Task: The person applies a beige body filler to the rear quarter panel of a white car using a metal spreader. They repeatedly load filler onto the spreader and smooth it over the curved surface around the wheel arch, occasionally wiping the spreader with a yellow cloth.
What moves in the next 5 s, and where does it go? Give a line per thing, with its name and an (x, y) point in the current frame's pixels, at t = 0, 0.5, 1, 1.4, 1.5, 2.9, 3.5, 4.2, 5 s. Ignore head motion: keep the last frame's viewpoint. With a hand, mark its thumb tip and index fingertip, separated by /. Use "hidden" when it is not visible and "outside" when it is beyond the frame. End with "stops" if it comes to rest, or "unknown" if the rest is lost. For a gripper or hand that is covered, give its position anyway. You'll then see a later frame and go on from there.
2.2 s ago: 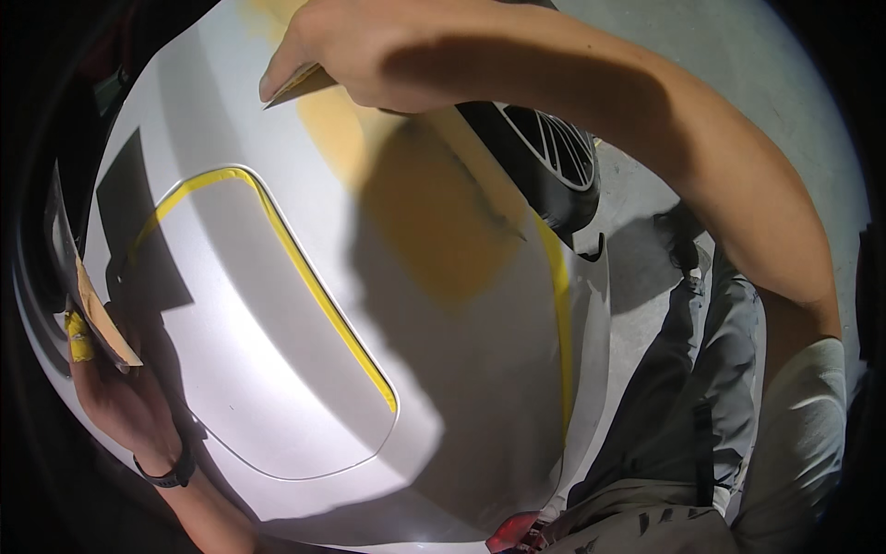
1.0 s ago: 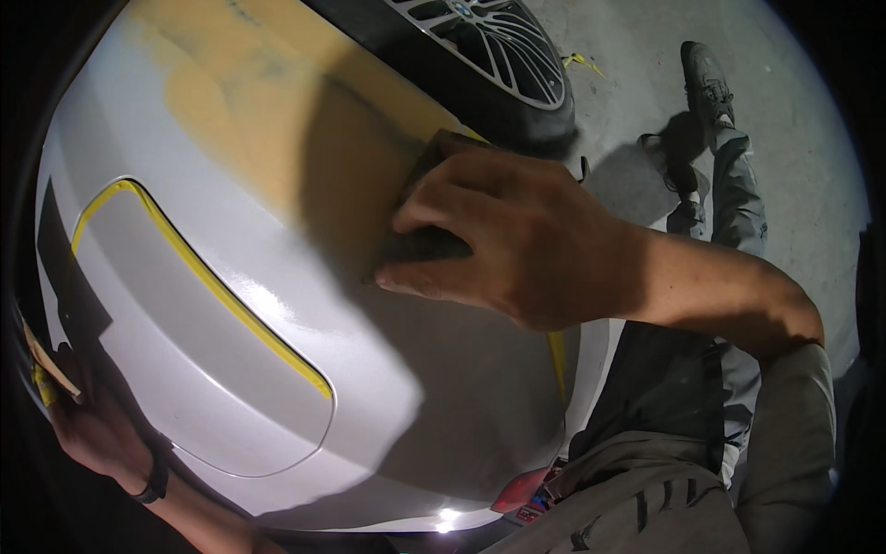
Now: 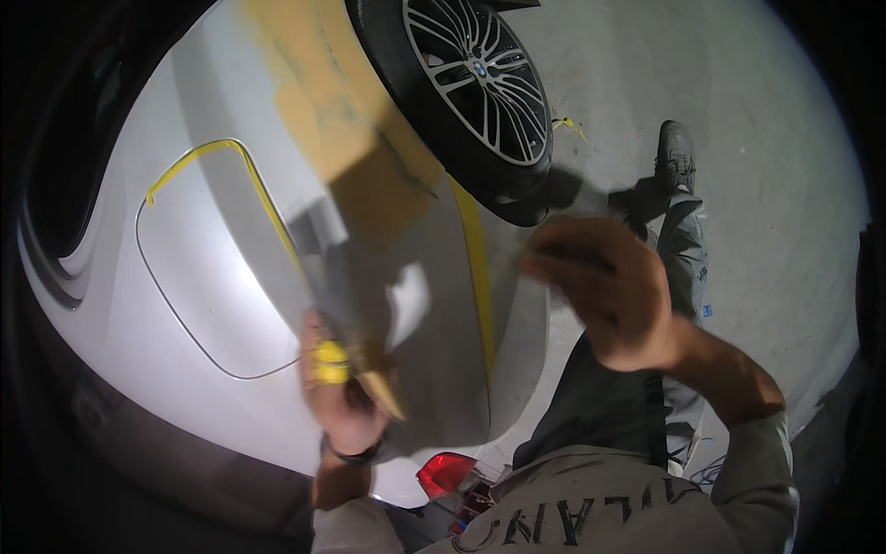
dark rectangular metal mixing plate: (349, 337) (488, 272) (489, 330) (505, 332) (506, 333) (540, 346) (555, 316) (686, 213) outside
filler-stained tapered spreader: (561, 258) (554, 268) (345, 61) (351, 64) (347, 64) (422, 185) (634, 170) (824, 390) hidden
left hand: (314, 352)/(309, 303) (456, 302)/(475, 271) (465, 339)/(487, 327) (485, 343)/(508, 329) (487, 344)/(509, 331) (525, 361)/(542, 347) (532, 329)/(554, 314) (613, 308)/(626, 210) outside
right hand: (554, 297)/(514, 268) (557, 312)/(524, 312) (380, 70)/(350, 72) (387, 71)/(356, 72) (381, 68)/(351, 70) (420, 240)/(396, 230) (638, 137)/(636, 106) unknown

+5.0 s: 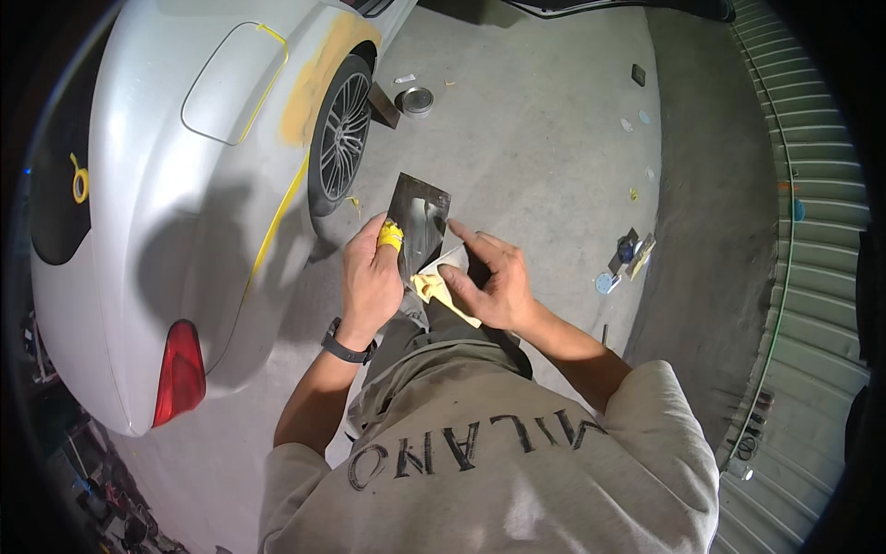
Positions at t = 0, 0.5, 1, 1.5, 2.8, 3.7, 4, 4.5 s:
dark rectangular metal mixing plate: (419, 233) (453, 283) (596, 258) (500, 233) (567, 18) outside outside outside
filler-stained tapered spreader: (448, 287) (497, 345) (624, 271) (510, 194) (555, 48) (607, 4) (614, 16) (615, 9)
left hand: (387, 238)/(404, 225) (433, 323)/(439, 299) (586, 276)/(584, 248) (485, 253)/(485, 229) (575, 17)/outside outside outside outside
right hand: (443, 272)/(453, 224) (500, 387)/(491, 384) (623, 295)/(624, 277) (525, 212)/(509, 199) (551, 50)/(558, 34) (609, 7)/outside (616, 21)/(614, 9) (614, 9)/outside

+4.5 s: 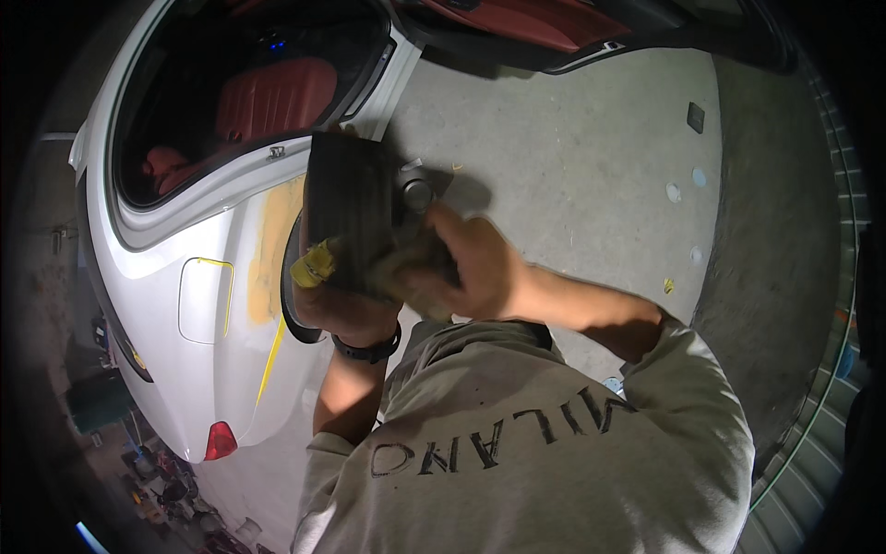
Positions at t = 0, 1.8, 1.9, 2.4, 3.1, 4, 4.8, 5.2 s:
dark rectangular metal mixing plate: (350, 211) (385, 226) (388, 232) (441, 265) (385, 220) (399, 232) (407, 213) (443, 227)
filler-stained tapered spreader: (413, 273) (462, 284) (460, 334) (482, 150) (463, 195) (458, 257) (498, 231) (476, 276)
left hand: (293, 261)/(328, 204) (321, 265)/(350, 172) (322, 259)/(361, 173) (411, 247)/(461, 224) (376, 224)/(354, 202) (404, 230)/(374, 218) (400, 207)/(390, 194) (435, 220)/(403, 192)
right hand: (410, 274)/(421, 229) (454, 261)/(477, 226) (442, 289)/(461, 243) (476, 154)/(484, 122) (470, 221)/(462, 189) (454, 276)/(443, 251) (480, 250)/(474, 238) (481, 267)/(492, 268)

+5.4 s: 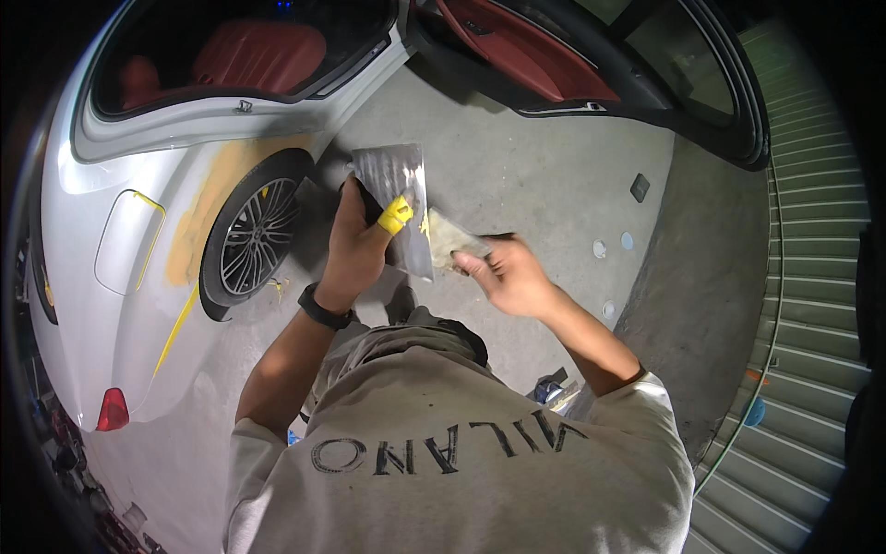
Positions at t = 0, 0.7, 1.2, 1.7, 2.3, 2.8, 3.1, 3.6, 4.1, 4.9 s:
dark rectangular metal mixing plate: (399, 208) (435, 220) (447, 224) (424, 209) (404, 186) (414, 211) (446, 248) (454, 255) (438, 236) (412, 238)
filler-stained tapered spreader: (454, 244) (523, 218) (537, 211) (518, 232) (514, 246) (489, 246) (525, 221) (496, 267) (480, 290) (471, 247)
left hand: (405, 204)/(391, 173) (411, 193)/(432, 177) (430, 197)/(449, 174) (415, 190)/(434, 171) (400, 183)/(385, 160) (411, 207)/(401, 175) (440, 232)/(436, 209) (446, 232)/(442, 205) (434, 222)/(432, 198) (395, 221)/(415, 207)
right hand: (457, 260)/(457, 262) (505, 235)/(496, 214) (514, 232)/(508, 213) (491, 239)/(485, 222) (482, 257)/(485, 225) (483, 261)/(476, 254) (530, 208)/(510, 183) (515, 253)/(460, 210) (483, 272)/(474, 214) (474, 286)/(461, 267)

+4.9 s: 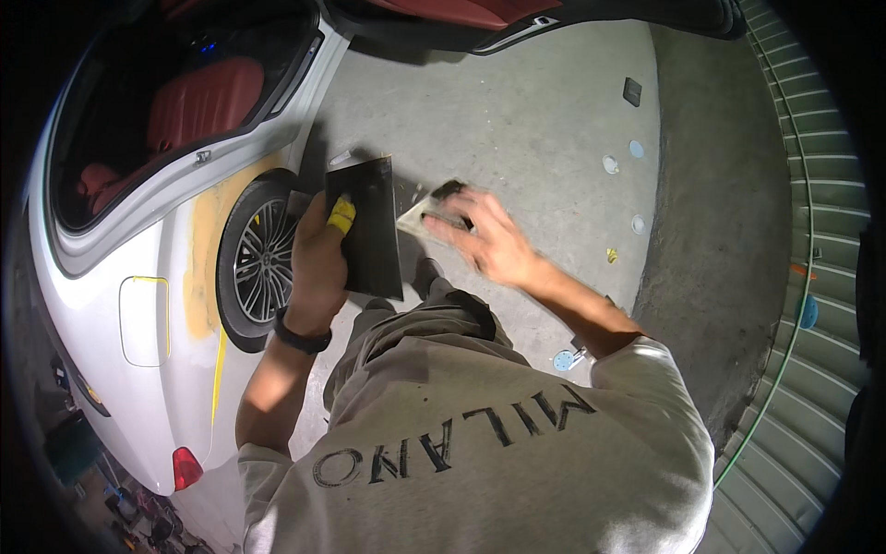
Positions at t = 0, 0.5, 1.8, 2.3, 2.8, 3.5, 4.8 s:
dark rectangular metal mixing plate: (365, 229) (399, 230) (387, 205) (325, 166) (373, 178) (338, 207) hidden
filler-stained tapered spreader: (432, 215) (484, 162) (457, 141) (443, 203) (480, 180) (399, 220) (288, 175)
left hand: (341, 218)/(358, 196) (372, 219)/(363, 183) (345, 202)/(321, 172) (307, 176)/(302, 152) (341, 173)/(350, 148) (325, 204)/(323, 178) (372, 254)/(370, 250)
right hand: (452, 253)/(426, 240) (512, 151)/(500, 128) (491, 148)/(485, 118) (468, 205)/(459, 203) (502, 198)/(484, 190) (391, 195)/(410, 193) (292, 167)/(290, 171)

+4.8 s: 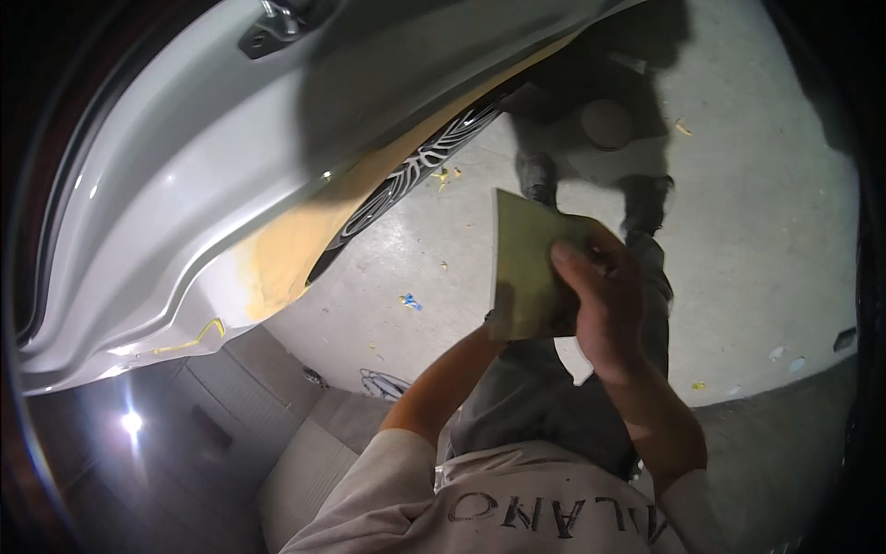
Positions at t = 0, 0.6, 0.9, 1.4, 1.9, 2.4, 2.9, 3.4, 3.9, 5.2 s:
dark rectangular metal mixing plate: hidden hidden hidden hidden hidden hidden (542, 227) (517, 129) hidden hidden
filler-stained tapered spreader: (537, 266) (481, 179) (487, 173) (449, 204) (379, 266) (554, 229) (619, 213) (580, 109) (482, 137) (424, 163)
left hand: (551, 292)/(553, 271) (545, 304)/(545, 284) (542, 304)/(541, 283) (542, 312)/(539, 290) (540, 317)/(537, 294) (532, 301)/(529, 277) (543, 245)/(534, 203) (507, 151)/(498, 135) (425, 151)/(421, 141) (415, 127)/(412, 106)
right hand: (561, 252)/(549, 237) (507, 163)/(494, 155) (510, 154)/(494, 144) (472, 187)/(461, 172) (417, 266)/(395, 232) (577, 214)/(572, 200) (635, 232)/(630, 215) (602, 92)/(590, 76) (504, 116)/(484, 92) (448, 149)/(429, 127)

